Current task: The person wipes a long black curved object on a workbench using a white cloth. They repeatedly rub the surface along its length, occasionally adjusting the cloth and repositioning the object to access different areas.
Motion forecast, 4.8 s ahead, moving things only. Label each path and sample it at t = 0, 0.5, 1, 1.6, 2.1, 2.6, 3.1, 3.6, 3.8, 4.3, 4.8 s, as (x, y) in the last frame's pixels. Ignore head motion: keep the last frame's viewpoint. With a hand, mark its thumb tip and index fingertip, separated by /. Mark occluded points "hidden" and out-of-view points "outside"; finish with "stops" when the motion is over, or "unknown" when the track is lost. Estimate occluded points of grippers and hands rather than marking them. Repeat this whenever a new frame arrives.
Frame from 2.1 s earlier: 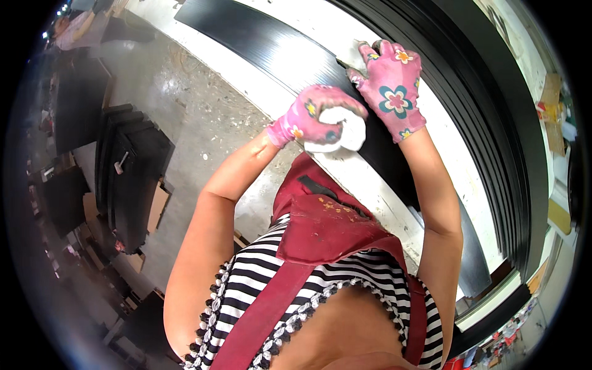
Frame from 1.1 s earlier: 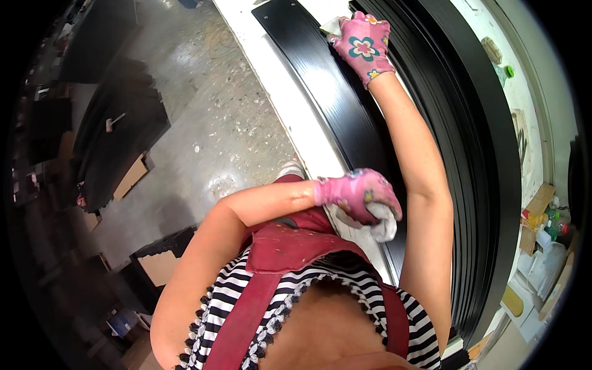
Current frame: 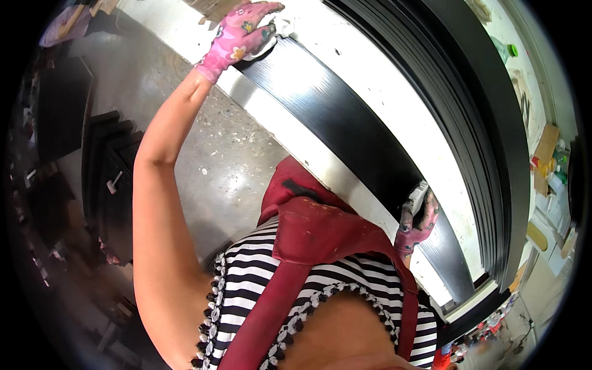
white cloth: (268, 39) (366, 117) (383, 134) (405, 164) (381, 140) (433, 217) (414, 164) (455, 247) (464, 265) (444, 222) (463, 266)
gray sanding block: (418, 196) (418, 196) (414, 194) (435, 175) (347, 34) (342, 43) (383, 81) (364, 61) (361, 58) (440, 171) (438, 166)
left hand: (271, 28)/(278, 7) (368, 106)/(393, 93) (382, 128)/(408, 117) (403, 193)/(422, 136) (347, 57)/(346, 41) (344, 63)/(340, 41) (378, 100)/(381, 81) (363, 80)/(361, 53) (361, 79)/(359, 53) (432, 191)/(439, 158) (432, 187)/(436, 155)
right hand: (408, 207)/(431, 192) (407, 205)/(432, 190) (401, 202)/(425, 189) (430, 199)/(452, 167) (383, 118)/(402, 98) (452, 210)/(462, 197) (406, 152)/(414, 146) (462, 248)/(472, 243) (475, 264)/(476, 262) (449, 221)/(462, 212) (473, 266)/(478, 266)

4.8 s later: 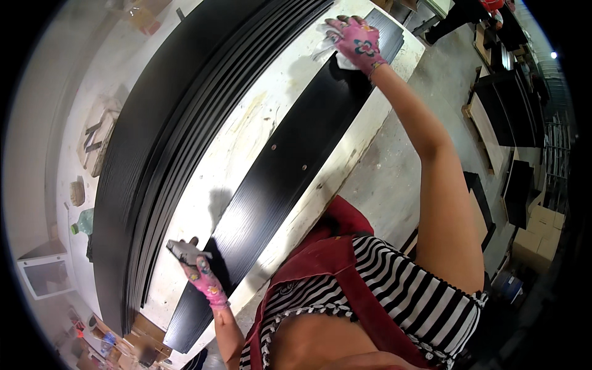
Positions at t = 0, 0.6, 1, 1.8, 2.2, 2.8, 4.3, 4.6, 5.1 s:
white cloth: (339, 51) (386, 8) (307, 65) (294, 146) (402, 33) (372, 54) (308, 111) (276, 180) (321, 106)
gray sanding block: (182, 251) (183, 255) (183, 254) (183, 251) (179, 253) (183, 250) (183, 249) (176, 260) (169, 347)
left hand: (199, 255)/(180, 244) (196, 263)/(172, 252) (194, 265)/(168, 253) (192, 263)/(165, 250) (188, 263)/(166, 249) (194, 259)/(178, 246) (199, 252)/(181, 243) (197, 256)/(179, 247) (164, 342)/(169, 341)
right hand: (331, 33)/(329, 21) outside (310, 63)/(299, 50) (297, 128)/(283, 116) (409, 24)/(409, 21) (342, 79)/(332, 66) (326, 82)/(305, 68) (286, 165)/(265, 147) (322, 95)/(305, 76)

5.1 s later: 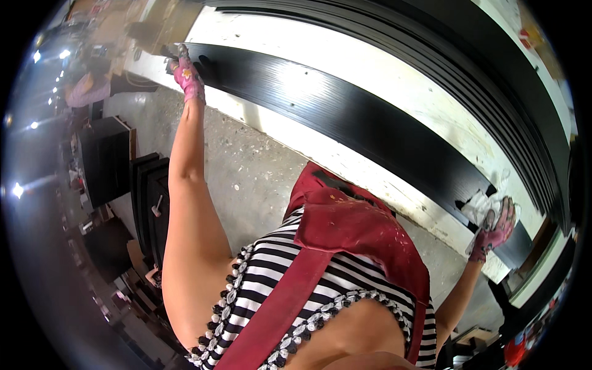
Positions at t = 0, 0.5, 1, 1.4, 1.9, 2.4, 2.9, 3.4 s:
white cloth: (485, 207) (451, 180) (280, 78) (427, 151) (426, 154) (426, 155) (424, 158) (457, 167)
long black board: (356, 118) (356, 118) (356, 118) (356, 118) (356, 118) (347, 122) (339, 120) (354, 114)
gray sanding block: (179, 52) (209, 31) (217, 38) (266, 28) (331, 50) stops
left hand: (181, 45)/(180, 50) (217, 39)/(210, 37) (222, 34)/(214, 32) (275, 43)/(253, 30) (321, 56)/(328, 29) (269, 119)/(288, 65) (254, 121)/(274, 74) (253, 92)/(280, 48)
right hand: (493, 209)/(506, 196) (460, 181)/(466, 159) (297, 73)/(288, 68) (438, 153)/(452, 129) (439, 158)/(452, 133) (437, 159)/(449, 133) (436, 162)/(451, 130) (464, 173)/(472, 131)

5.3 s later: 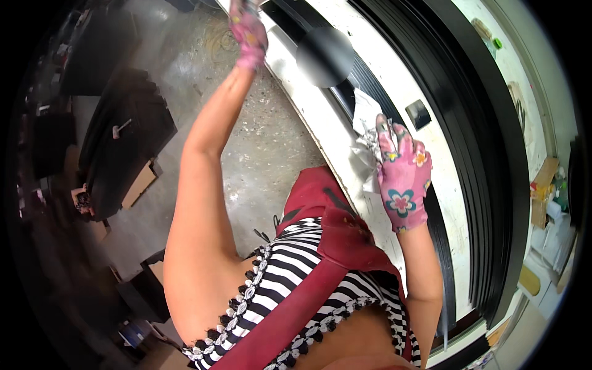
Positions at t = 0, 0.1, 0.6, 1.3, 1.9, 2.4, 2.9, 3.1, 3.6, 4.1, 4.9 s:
white cloth: (368, 137) (365, 138) (378, 116) (289, 6) (373, 110) (296, 19) (400, 172) (367, 85) (434, 248) (446, 307) (445, 319)
long black board: (379, 134) (376, 126) (379, 120) (383, 110) (379, 114) (387, 137) (377, 136) (397, 169) (422, 205) (435, 218) (437, 256)
left hand: (285, 10)/outside outside outside outside (290, 1)/outside outside outside outside (284, 21)/(281, 17) outside (377, 132)/(395, 130)
right hand: (384, 164)/(378, 123) (383, 169)/(374, 125) (399, 133)/(386, 84) outside (392, 131)/(378, 81) outside (418, 194)/(417, 149) (372, 124)/(377, 107) (437, 258)/(450, 250) (449, 310)/(461, 308) (447, 317)/(458, 316)

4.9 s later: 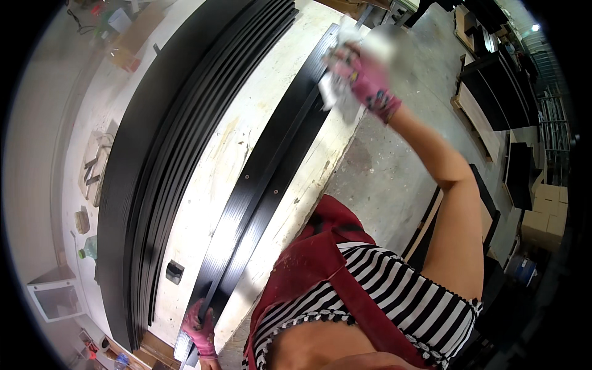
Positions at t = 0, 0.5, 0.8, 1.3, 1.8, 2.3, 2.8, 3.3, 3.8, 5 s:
white cloth: (340, 74) (384, 12) (333, 58) (325, 140) (342, 96) (303, 132) (248, 208) (243, 218) (253, 212) (312, 93)
long black board: (262, 180) (260, 188) (255, 201) (257, 200) (254, 197) (241, 219) (232, 247) (234, 245) (234, 239) (225, 250)
right hand: (336, 71)/(323, 56) outside (335, 62)/(334, 35) (360, 89)/(327, 90) (357, 59)/(351, 36) (307, 126)/(283, 123) (252, 229)/(241, 230) (255, 244)/(230, 243) (260, 203)/(236, 187) (315, 60)/(310, 27)

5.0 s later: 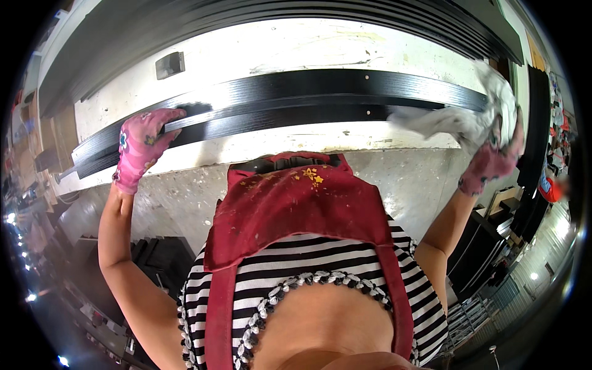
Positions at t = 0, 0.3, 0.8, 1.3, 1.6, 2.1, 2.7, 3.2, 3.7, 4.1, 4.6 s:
white cloth: (472, 116) (372, 92) (293, 92) (262, 105) (350, 96) (392, 113) (389, 124) outside outside outside hidden
long black board: (301, 100) (296, 102) (268, 103) (295, 102) (269, 104) (170, 132) (155, 140) (224, 116) (202, 129) (202, 128) (208, 129)
left hand: (176, 130)/(180, 113) (172, 135)/(177, 117) (173, 131)/(182, 111) (170, 138)/(175, 118) (179, 136)/(185, 114) (65, 185)/(62, 180) (73, 163)/(76, 157) (77, 157)/(80, 158) (72, 169)/(77, 165) (73, 177)/(77, 169) (75, 173)/(76, 165)
right hand: (501, 116)/(517, 106) (380, 120)/(375, 90) (317, 121)/(298, 106) (285, 126)/(271, 110) (368, 115)/(353, 92) (399, 116)/(397, 90) (398, 98)/(397, 72) unknown

